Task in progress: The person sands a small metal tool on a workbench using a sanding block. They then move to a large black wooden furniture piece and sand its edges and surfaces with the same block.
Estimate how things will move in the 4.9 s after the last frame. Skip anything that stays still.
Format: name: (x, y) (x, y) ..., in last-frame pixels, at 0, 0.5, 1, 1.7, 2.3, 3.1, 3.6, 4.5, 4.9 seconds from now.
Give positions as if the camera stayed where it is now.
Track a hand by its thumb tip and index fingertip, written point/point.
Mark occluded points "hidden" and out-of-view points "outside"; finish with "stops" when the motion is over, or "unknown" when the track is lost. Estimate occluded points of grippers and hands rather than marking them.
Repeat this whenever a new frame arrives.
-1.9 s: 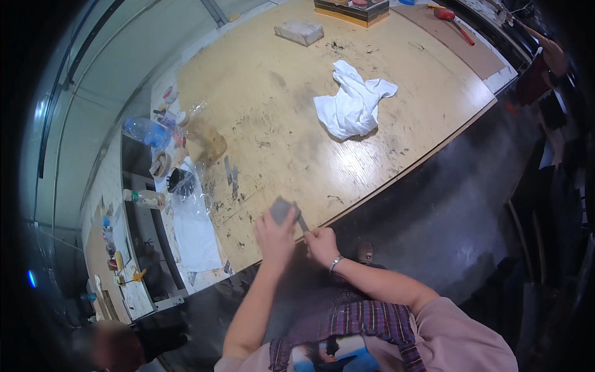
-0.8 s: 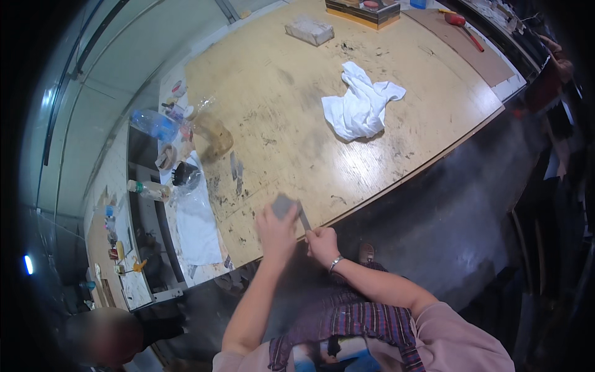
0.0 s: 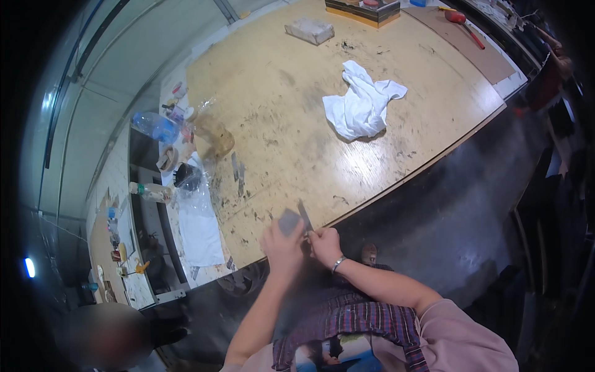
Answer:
gray sanding block: (288, 223) (284, 204) (287, 219) (257, 193) (257, 193) (259, 191) (274, 209) (285, 227) (283, 230)
thin metal blade: (305, 218) (307, 219) (305, 218) (303, 226) (305, 234) (314, 229) (305, 227) (298, 227) (297, 222)
left hand: (297, 234)/(299, 216) (294, 227)/(296, 209) (297, 231)/(297, 213) (287, 225)/(291, 207) (298, 240)/(295, 246) (271, 203)/(260, 183) (286, 224)/(279, 201) (293, 242)/(292, 222) (293, 242)/(293, 223)

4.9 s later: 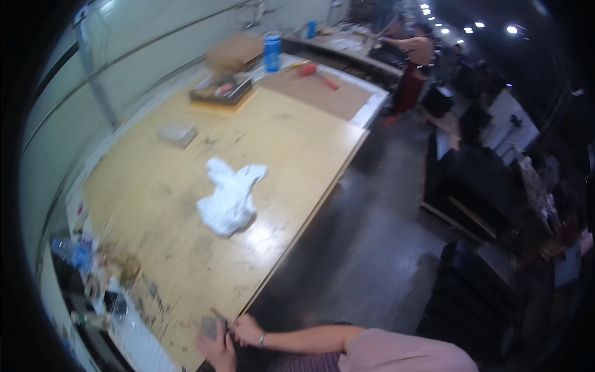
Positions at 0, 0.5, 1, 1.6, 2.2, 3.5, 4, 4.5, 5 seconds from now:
gray sanding block: (212, 328) (206, 306) (219, 320) (210, 315) (205, 312) (206, 313) (199, 315) (204, 319) (200, 318)
thin metal blade: (221, 317) (233, 316) (235, 303) (233, 313) hidden hidden (220, 317) stops
left hand: (227, 335)/(218, 320) (225, 317)/(216, 304) (238, 322)/(224, 307) (229, 322)/(218, 309) (223, 322)/(213, 307) (223, 326)/(212, 310) (217, 325)/(208, 309) (219, 330)/(209, 313) (214, 324)/(200, 309)
right hand: (231, 322)/(233, 330) (237, 321)/(241, 330) (241, 311)/(246, 319) (236, 319)/(240, 328) (229, 320)/(229, 326) (224, 316)/(228, 325) (222, 317)/(229, 328) (222, 315)/(228, 324) (225, 322)/(227, 329)

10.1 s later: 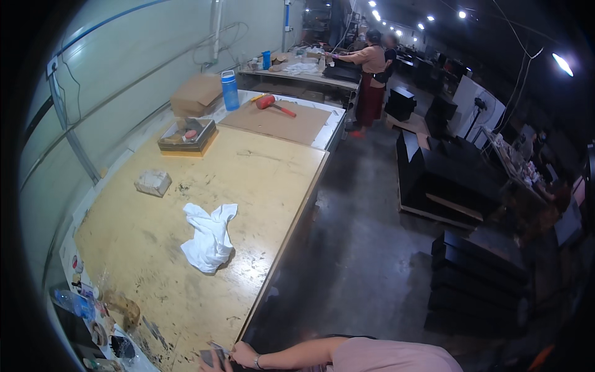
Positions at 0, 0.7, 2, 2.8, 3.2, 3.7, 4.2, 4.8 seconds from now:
gray sanding block: (210, 358) (217, 360) (212, 352) (208, 355) (200, 348) (211, 351) (204, 344) (192, 345)
left hand: (225, 357)/(211, 347) (229, 359)/(216, 349) (224, 355)/(211, 344) (220, 357)/(207, 346) (214, 353)/(201, 342) (223, 355)/(212, 344) (217, 350)/(206, 340) (292, 369)/(278, 362)

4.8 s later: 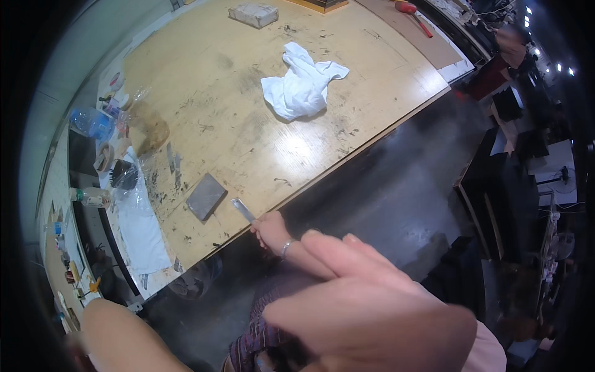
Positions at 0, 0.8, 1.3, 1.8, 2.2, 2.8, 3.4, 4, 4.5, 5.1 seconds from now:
gray sanding block: (206, 196) (209, 196) (224, 201) (196, 192) (196, 192) (224, 204) (231, 219) (221, 206) (223, 207) (224, 217)
thin metal blade: (244, 211) (243, 214) (249, 214) (242, 228) (245, 229) (248, 217) (243, 212) (246, 212) (247, 212) (233, 211)
left hand: (392, 298)/(381, 280) (222, 208)/(208, 180) (239, 216)/(236, 196) (230, 228)/(233, 212) (233, 225)/(231, 217) (239, 220)/(236, 198) (245, 234)/(245, 215) (234, 217)/(235, 200) (233, 222)/(234, 204) (238, 226)/(234, 209)
right hand: (254, 220)/(254, 230) (251, 223)/(253, 234) (255, 221)/(255, 232) (253, 231)/(254, 242) (250, 231)/(257, 244) (251, 222)/(254, 237) (251, 221)/(252, 237) (252, 218)/(254, 234) (249, 225)/(249, 237) (238, 212)/(241, 224)

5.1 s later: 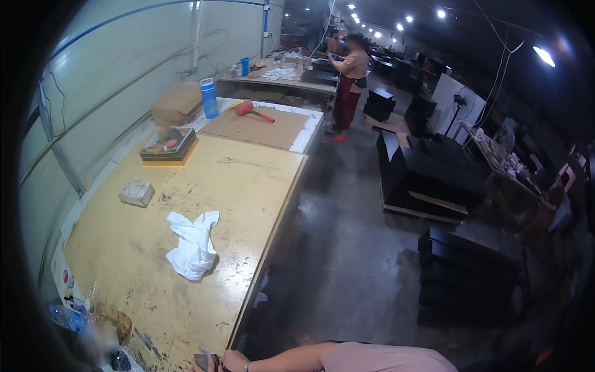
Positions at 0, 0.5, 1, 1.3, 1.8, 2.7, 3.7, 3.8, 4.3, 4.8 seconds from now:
gray sanding block: (205, 363) (188, 352) (210, 367) (199, 355) (198, 354) (163, 348) stops
thin metal blade: (213, 355) (212, 355) (215, 353) (219, 352) (221, 356) (221, 355) (236, 367) (237, 368) (240, 371) hidden
left hand: (221, 364)/(209, 354) (204, 355)/(193, 343) (225, 369)/(214, 358) (214, 360)/(204, 347) (214, 359)/(205, 348) (206, 356)/(197, 342) (237, 371)/(235, 370) (238, 371)/(234, 370) outside (237, 361)/(239, 360)
right hand: (217, 355)/(226, 362) (219, 358)/(229, 365) (225, 357)/(233, 365) (227, 354)/(235, 363) (226, 359)/(236, 368) (234, 360)/(239, 366) (243, 368)/(244, 364) (245, 368)/(245, 363) (251, 358)/(252, 355) (242, 361)/(241, 365)

